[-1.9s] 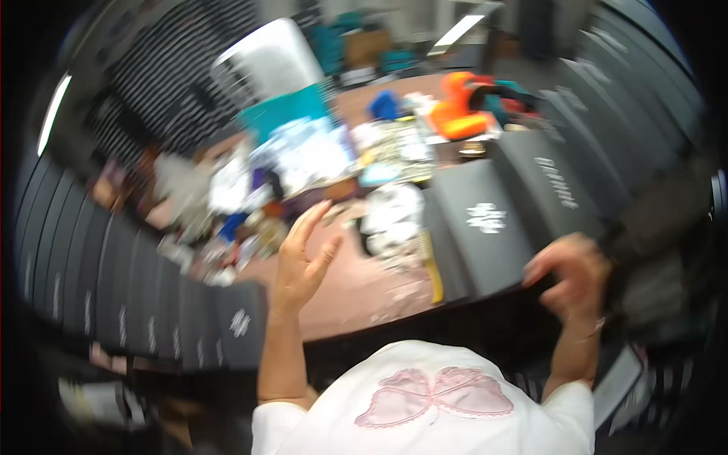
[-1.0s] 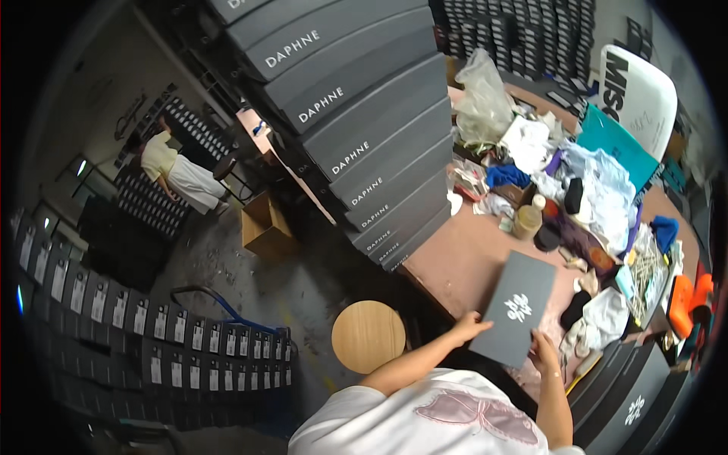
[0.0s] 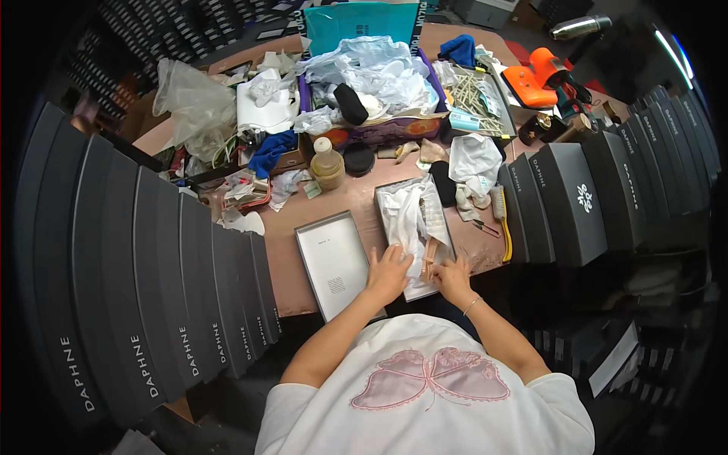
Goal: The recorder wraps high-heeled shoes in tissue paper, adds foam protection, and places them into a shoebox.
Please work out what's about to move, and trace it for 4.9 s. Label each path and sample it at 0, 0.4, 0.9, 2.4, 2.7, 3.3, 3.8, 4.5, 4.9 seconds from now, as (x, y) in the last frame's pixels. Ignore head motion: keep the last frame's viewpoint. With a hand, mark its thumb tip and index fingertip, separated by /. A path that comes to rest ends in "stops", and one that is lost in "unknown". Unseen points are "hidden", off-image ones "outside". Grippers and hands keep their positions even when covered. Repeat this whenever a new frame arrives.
dark gray shoebox base: (414, 237) (380, 250) (384, 249) (378, 235) stops
beige jeweled high-heeled shoe: (431, 253) (404, 264) (436, 250) (433, 215) stops
translucent white foam sheet: (430, 216) (430, 216) (430, 216) (384, 237) (313, 265) (310, 306) (315, 298) (321, 306) (324, 298)
white tissue shoe bag: (402, 222) (361, 228) (357, 223) (481, 197) stops
white tissue wrapping paper: hidden hidden hidden hidden (378, 224) (376, 239) (436, 137) stops
crumpled pale gray tissue toe wrap: hidden hidden (407, 217) (411, 202) stops
small clear and white packets: hidden hidden hidden hidden hidden (369, 212) (364, 212) (368, 237) (369, 242)
left hand: (407, 280)/(411, 255) (392, 272)/(387, 254) (384, 263)/(372, 251) (378, 257)/(371, 255) (294, 282)/(287, 277) (303, 294)/(304, 286) (310, 286)/(313, 276) (316, 300)/(322, 293) (314, 290)/(319, 282)
right hand: (433, 278)/(436, 274) (406, 274)/(407, 252) (456, 265)/(453, 242) (416, 242)/(421, 227) (404, 270)/(395, 265) (393, 280)/(385, 269) (377, 218)/(369, 212) (368, 237)/(361, 218) (374, 246)/(372, 235)

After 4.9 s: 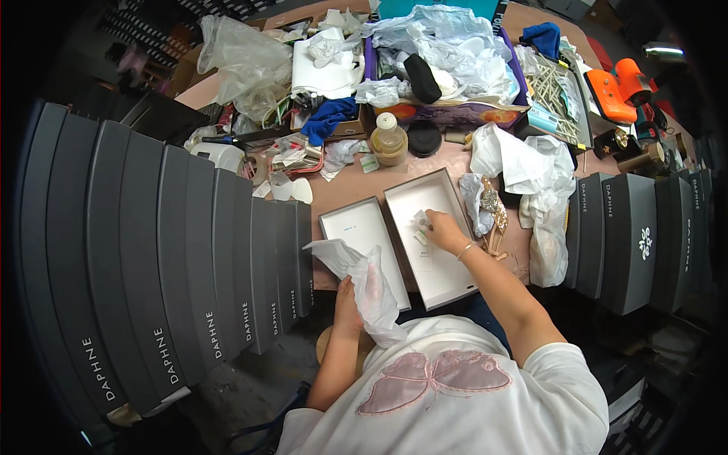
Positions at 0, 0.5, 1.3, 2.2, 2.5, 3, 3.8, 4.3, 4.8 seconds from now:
translucent white foam sheet: (364, 284) (373, 276) (429, 244) (406, 250) (404, 251) (414, 255) (405, 251) (435, 243) (425, 244)
small clear and white packets: (421, 227) (424, 251) (516, 210) (416, 251) (429, 252) (429, 247) (431, 242) stops
left hand: (355, 273)/(362, 264) (361, 247)/(372, 243) (397, 272)/(379, 241) (368, 226)/(362, 207) (339, 274)/(332, 268) (383, 269)/(385, 258) (413, 281)/(398, 258) (387, 244)/(383, 234) (399, 252)/(401, 244)
right hand: (425, 233)/(425, 221) (430, 254)/(432, 241) (526, 213)/(528, 203) (415, 263)/(426, 229) (428, 263)/(432, 241) (436, 246)/(439, 232) (419, 251)/(429, 219) (454, 241)/(476, 207) (444, 240)/(450, 218)

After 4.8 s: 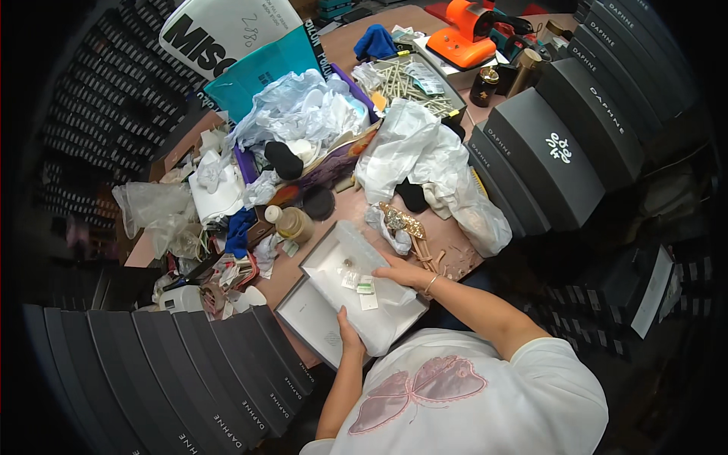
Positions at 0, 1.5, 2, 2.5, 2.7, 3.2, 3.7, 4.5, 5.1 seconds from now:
dark gray shoebox base: (364, 287) (348, 289) stops
beige jeweled high-heeled shoe: (412, 235) (357, 285) hidden hidden hidden (351, 279) stops
beige jeweled high-heeled shoe: hidden hidden hidden hidden hidden hidden hidden (427, 316) (416, 256)
translucent white foam sheet: (366, 287) (334, 303) stops
white tissue shoe bag: (474, 210) (472, 206) (352, 233) (362, 246) (358, 274) (380, 328) (391, 295) (365, 297) (274, 314)
left hand: (349, 305)/(352, 296) (357, 283)/(349, 273) (367, 292)/(375, 275) (356, 288)/(366, 276) (358, 286)/(363, 272) (339, 336)/(365, 323) (337, 314)/(344, 308) (288, 289)/(302, 271) (347, 317)/(350, 312)
right hand: (375, 276)/(376, 253) (461, 239)/(468, 209) (386, 306)/(382, 269) (395, 303)/(400, 300) (415, 315)/(419, 307) (425, 322)/(421, 306) (401, 359)/(383, 334) (423, 334)/(409, 318) (423, 263)/(424, 247)

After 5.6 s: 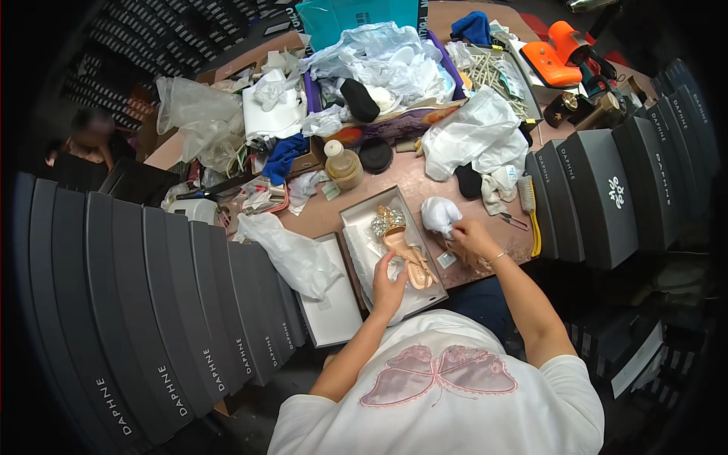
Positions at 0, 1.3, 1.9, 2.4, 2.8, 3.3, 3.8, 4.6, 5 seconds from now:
beige jeweled high-heeled shoe: (400, 246) (400, 246) (399, 253) (357, 272) (373, 280) hidden hidden hidden (401, 263)
beige jeweled high-heeled shoe: (455, 240) (468, 234) (457, 234) (434, 236) (436, 248) (399, 266) (428, 252) (370, 273) (328, 306)
translucent white foam sheet: (378, 262) (384, 267) (371, 233) stops
white tissue wrapping paper: (473, 134) (473, 134) (473, 134) (473, 134) (473, 134) (473, 134) (466, 135) (393, 209) (416, 111)
left hand: (402, 272)/(392, 253) (404, 255)/(406, 254) (400, 264)/(400, 258) (379, 282)/(387, 278) (396, 300)/(406, 288) (364, 237)/(392, 219) (407, 213)/(438, 216) (337, 246)/(375, 230) (310, 279)/(322, 275)
right hand: (456, 230)/(452, 225) (489, 260)/(470, 243) (476, 262)/(462, 243) (460, 266)/(438, 244) (460, 280)/(433, 264) (431, 287)/(402, 280) (497, 131)/(509, 133) (441, 241)/(426, 211) (462, 116)/(455, 95)

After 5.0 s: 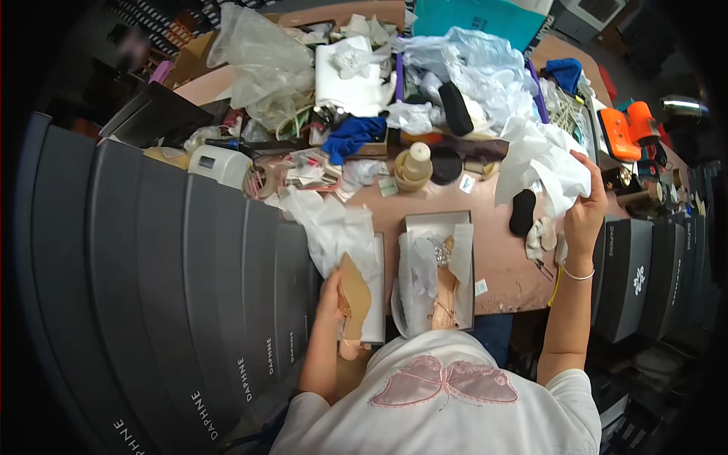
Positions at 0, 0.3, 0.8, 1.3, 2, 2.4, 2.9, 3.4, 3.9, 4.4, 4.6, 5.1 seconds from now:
beige jeweled high-heeled shoe: (354, 304) (352, 317) (357, 335) (352, 321) (426, 300) (425, 299) (428, 300) (426, 302) (426, 298) (442, 304) (434, 309) (412, 308)
white tissue wrapping paper: (540, 165) (433, 60) (361, 81) (374, 90) stops
curved yellowish sponge scrap: hidden hidden hidden hidden (491, 172) (511, 191) (482, 189) stops
beige and yellow cleaning sponge: hidden hidden hidden hidden (552, 231) (552, 231) (552, 231) (552, 231) (553, 230) (505, 284) (477, 284) (425, 150)
left hand: (342, 271)/(354, 270) (342, 289)/(350, 286) (342, 320)/(352, 309) (337, 299)/(356, 279) (409, 273)/(437, 270) (410, 274)/(437, 271) (415, 270)/(441, 269) (409, 272)/(436, 271) (413, 267)/(440, 268) (429, 270)/(458, 269) (424, 270)/(446, 270) (397, 278)/(420, 270)
right hand: (566, 182)/(570, 160) (464, 94)/(458, 67) (383, 119)/(385, 112) (466, 109)/(464, 105) (507, 175)/(504, 169) (515, 192)/(509, 186) (510, 197)/(509, 193) (553, 198)/(552, 198) (543, 231)/(549, 226) (488, 289)/(496, 278) (462, 294)/(466, 274) (432, 165)/(423, 141)

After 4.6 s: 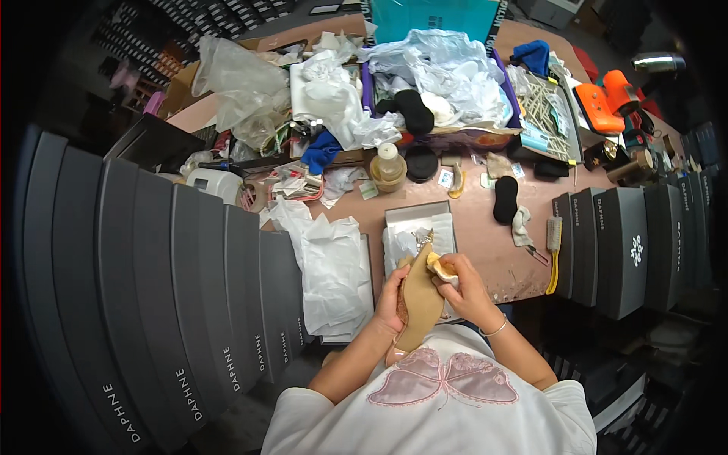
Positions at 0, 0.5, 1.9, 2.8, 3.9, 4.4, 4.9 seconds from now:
beige jeweled high-heeled shoe: (417, 301) (399, 304) (390, 310) (410, 326) (387, 319) (384, 320) (360, 286)
beige and yellow cleaning sponge: (441, 267) (380, 148) (389, 150) (437, 280) (411, 276) (413, 288) (482, 272)
left hand: (403, 264)/(426, 263) (378, 274)/(403, 266) (370, 286)/(396, 274) (397, 299)/(418, 290) (373, 286)/(397, 281) (374, 290)/(396, 284) (386, 279)/(372, 253)
right hand: (442, 284)/(443, 263) (400, 163)/(387, 142) (403, 154)/(402, 139) (425, 281)/(431, 277) (404, 309)/(405, 306) (403, 321)/(403, 315) (465, 245)/(450, 251)

